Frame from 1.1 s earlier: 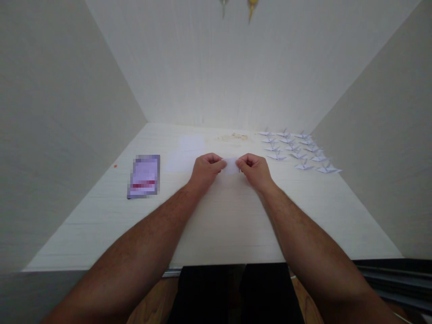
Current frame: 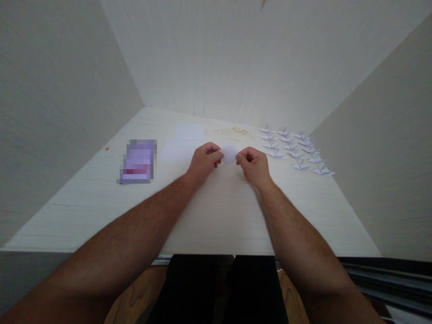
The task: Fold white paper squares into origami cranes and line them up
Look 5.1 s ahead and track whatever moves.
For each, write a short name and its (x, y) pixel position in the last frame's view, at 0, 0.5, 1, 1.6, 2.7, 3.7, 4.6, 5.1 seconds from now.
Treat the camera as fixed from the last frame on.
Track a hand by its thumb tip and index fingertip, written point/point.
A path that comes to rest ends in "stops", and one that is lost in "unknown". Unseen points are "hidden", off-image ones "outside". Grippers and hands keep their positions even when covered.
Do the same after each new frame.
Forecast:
small folded white origami paper: (229, 155) (226, 167) (225, 169) (225, 166) (226, 162) (230, 156) (226, 157) (229, 162)
left hand: (223, 155)/(220, 154) (229, 158)/(225, 159) (228, 158)/(227, 161) (225, 156)/(226, 159) (228, 151)/(228, 154) (224, 149)/(225, 143) (220, 153)/(224, 148) (226, 159)/(227, 157)
right hand: (237, 156)/(238, 162) (233, 165)/(235, 170) (232, 165)/(233, 170) (228, 160)/(235, 171) (234, 159)/(236, 170) (233, 156)/(236, 163) (226, 163)/(227, 152) (234, 155)/(233, 160)

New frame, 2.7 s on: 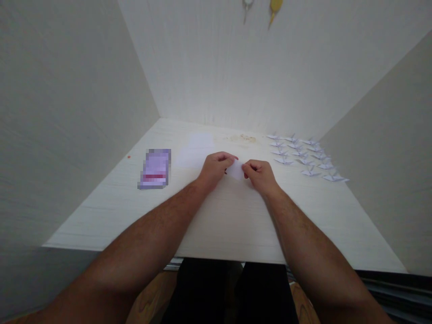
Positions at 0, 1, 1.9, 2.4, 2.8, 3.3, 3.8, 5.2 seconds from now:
left hand: (237, 158)/(237, 161) (234, 157)/(234, 151) (230, 160)/(233, 155) (235, 165)/(237, 164) (235, 165)/(234, 166) (234, 165)/(232, 168) stops
right hand: (243, 166)/(245, 176) (242, 163)/(245, 170) (235, 170)/(236, 160) (243, 162)/(242, 167) (244, 162)/(243, 166) (242, 163)/(243, 168) (240, 167)/(234, 165) (243, 171)/(239, 170)

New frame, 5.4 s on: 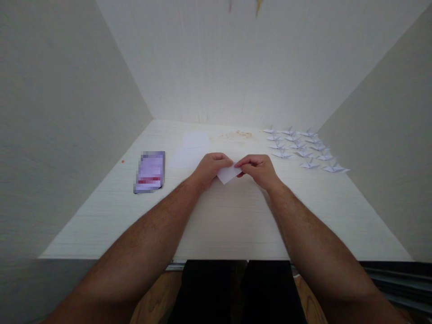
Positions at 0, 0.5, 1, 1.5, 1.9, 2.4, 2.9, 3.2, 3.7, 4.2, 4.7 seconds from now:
small folded white origami paper: (228, 174) (229, 175) (231, 174) (222, 164) (230, 169) (229, 173) (229, 167) (234, 171) (234, 164) (234, 165) (233, 174)
left hand: (234, 164)/(230, 166) (235, 165)/(231, 167) (237, 165)/(232, 168) (226, 158)/(221, 160) (233, 163)/(229, 165) (237, 165)/(232, 167) (230, 157)/(229, 160) (235, 163)/(234, 166) (229, 157)/(227, 160) (232, 161)/(232, 161) (229, 165)/(230, 167)
right hand: (240, 167)/(236, 167) (240, 168)/(236, 167) (237, 164)/(239, 167) (247, 153)/(251, 159) (239, 163)/(241, 166) (238, 165)/(240, 168) (241, 162)/(244, 166) (239, 165)/(239, 168) (246, 162)/(246, 164) (241, 162)/(240, 164) (241, 165)/(241, 168)

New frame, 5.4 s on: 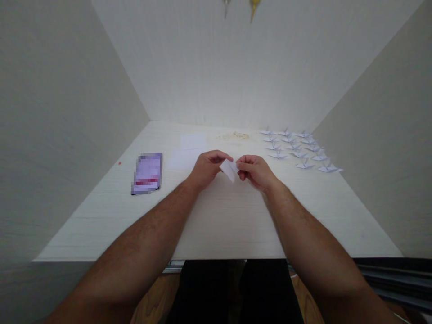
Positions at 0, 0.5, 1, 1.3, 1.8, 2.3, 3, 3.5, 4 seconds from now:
left hand: (232, 164)/(230, 159) (229, 166)/(228, 165) (229, 167)/(228, 169) (228, 168)/(226, 170) (224, 166)/(221, 168) (225, 165)/(221, 166) (230, 164)/(226, 168) stops
right hand: (236, 165)/(238, 167) (238, 160)/(239, 162) (238, 163)/(239, 166) (238, 164)/(238, 167) (233, 166)/(230, 163) (236, 169)/(233, 167) (234, 168)/(233, 161) stops

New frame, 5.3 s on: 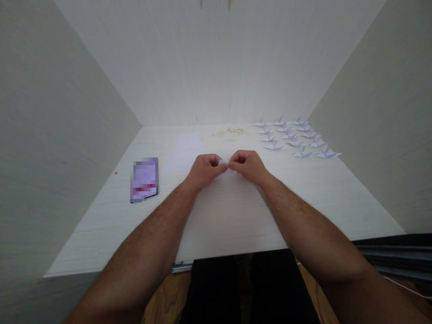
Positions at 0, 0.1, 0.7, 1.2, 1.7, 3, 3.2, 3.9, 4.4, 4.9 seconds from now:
small folded white origami paper: (225, 165) (225, 165) (227, 177) (225, 170) (225, 166) (226, 165) (227, 168) (225, 167) (225, 174) (227, 166)
left hand: (228, 166)/(222, 170) (230, 167)/(223, 171) (233, 171)/(226, 175) (230, 166)/(223, 171) (223, 160)/(221, 162) (222, 163)/(227, 158) (226, 163)/(227, 165) (224, 161)/(223, 163) (226, 164)/(226, 167) (222, 160)/(223, 157)
right hand: (228, 165)/(231, 166) (228, 165)/(231, 166) (228, 163)/(228, 166) (229, 164)/(229, 166) (232, 162)/(233, 165) (233, 160)/(235, 165) (232, 162)/(232, 164) (232, 157)/(234, 159) (229, 161)/(231, 164) (231, 156)/(233, 157)

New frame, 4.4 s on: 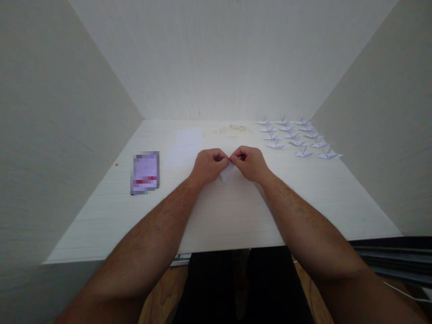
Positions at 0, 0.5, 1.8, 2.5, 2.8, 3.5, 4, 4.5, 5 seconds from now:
small folded white origami paper: (226, 170) (229, 162) (228, 157) (228, 154) (229, 151) (231, 154) (227, 153) stops
left hand: (227, 160)/(228, 163) (224, 157)/(225, 154) (227, 150)/(225, 149) (229, 151)/(226, 150) (225, 149)/(225, 150) (226, 148)/(227, 151) (225, 149)/(222, 147) (225, 151)/(220, 144) (228, 156)/(221, 149)
right hand: (231, 158)/(232, 161) (233, 153)/(235, 154) (232, 157)/(227, 155) (233, 156)/(231, 151) (238, 156)/(232, 156) (229, 159)/(228, 160) (225, 165)/(225, 160) (231, 155)/(233, 155) (230, 153)/(233, 155)

